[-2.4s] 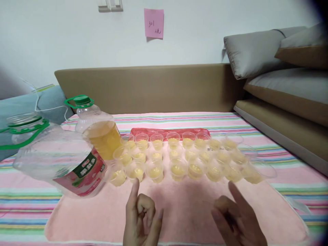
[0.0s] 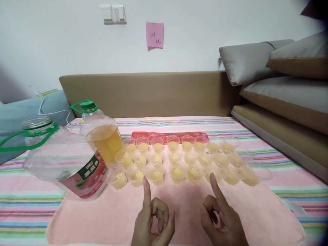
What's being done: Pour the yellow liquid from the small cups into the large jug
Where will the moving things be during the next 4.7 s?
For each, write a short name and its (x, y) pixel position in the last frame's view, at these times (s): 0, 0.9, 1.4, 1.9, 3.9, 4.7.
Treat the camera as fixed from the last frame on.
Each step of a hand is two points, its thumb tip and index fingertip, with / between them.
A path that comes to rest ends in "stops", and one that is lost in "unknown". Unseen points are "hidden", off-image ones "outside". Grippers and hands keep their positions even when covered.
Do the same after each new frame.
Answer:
large clear jug with pink label: (67, 163) (67, 163) (67, 163) (67, 163) (61, 171) (65, 168)
left hand: (169, 210)/(141, 182) (169, 212)/(143, 182) (171, 213)/(145, 183) (179, 224)/(142, 189) (62, 143)/(43, 146) (62, 145)/(49, 143)
right hand: (205, 204)/(213, 175) (204, 205)/(213, 176) (203, 206)/(211, 176) (207, 212)/(221, 180) (155, 172)/(152, 173) (151, 147)/(140, 133)

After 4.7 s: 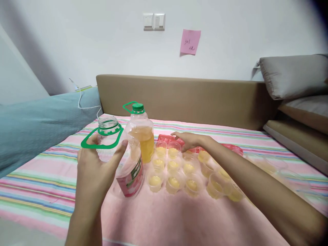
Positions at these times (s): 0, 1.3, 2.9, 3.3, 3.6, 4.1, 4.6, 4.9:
large clear jug with pink label: (121, 161) (121, 162) hidden (138, 230) (217, 243) (225, 234) (225, 228) (226, 227)
small clear plastic cup: (174, 150) (174, 148) (186, 120) (225, 132) (287, 150) outside (317, 171) (314, 171)
right hand: (184, 151)/(171, 135) (179, 152)/(171, 132) (186, 117)/(197, 101) (231, 125)/(241, 102) (294, 143)/(304, 104) outside (292, 185)/outside (287, 188)/outside

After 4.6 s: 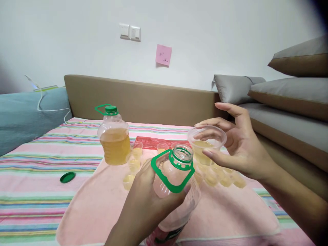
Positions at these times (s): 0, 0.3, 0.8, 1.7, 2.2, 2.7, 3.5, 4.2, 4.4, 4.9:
small clear plastic cup: (206, 144) (205, 145) (204, 142) (204, 140) (204, 140) stops
left hand: (185, 179)/(182, 157) (185, 179)/(182, 156) (185, 179)/(184, 157) (187, 180)/(176, 153) (187, 181)/(171, 158) stops
right hand: (200, 156)/(217, 108) (200, 158)/(215, 108) (200, 158)/(212, 107) (198, 156)/(204, 105) (199, 158)/(203, 105) (198, 155)/(200, 104) (201, 156)/(199, 104) stops

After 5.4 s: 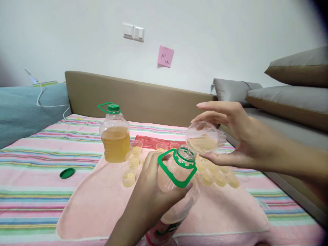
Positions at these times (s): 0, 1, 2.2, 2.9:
right hand: (202, 155)/(197, 108) (203, 156)/(192, 109) (202, 154)/(188, 110) (202, 150)/(181, 118)

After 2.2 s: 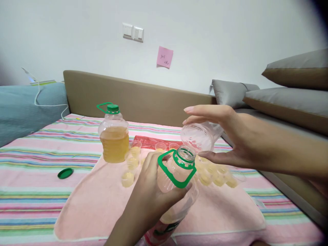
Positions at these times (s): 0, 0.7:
right hand: (201, 154)/(186, 111) (201, 150)/(180, 119)

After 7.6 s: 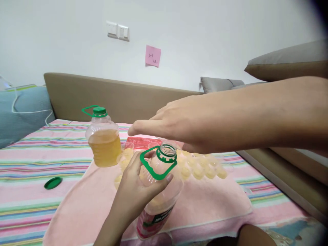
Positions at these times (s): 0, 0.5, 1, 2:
small clear plastic cup: hidden hidden (174, 125) (177, 133)

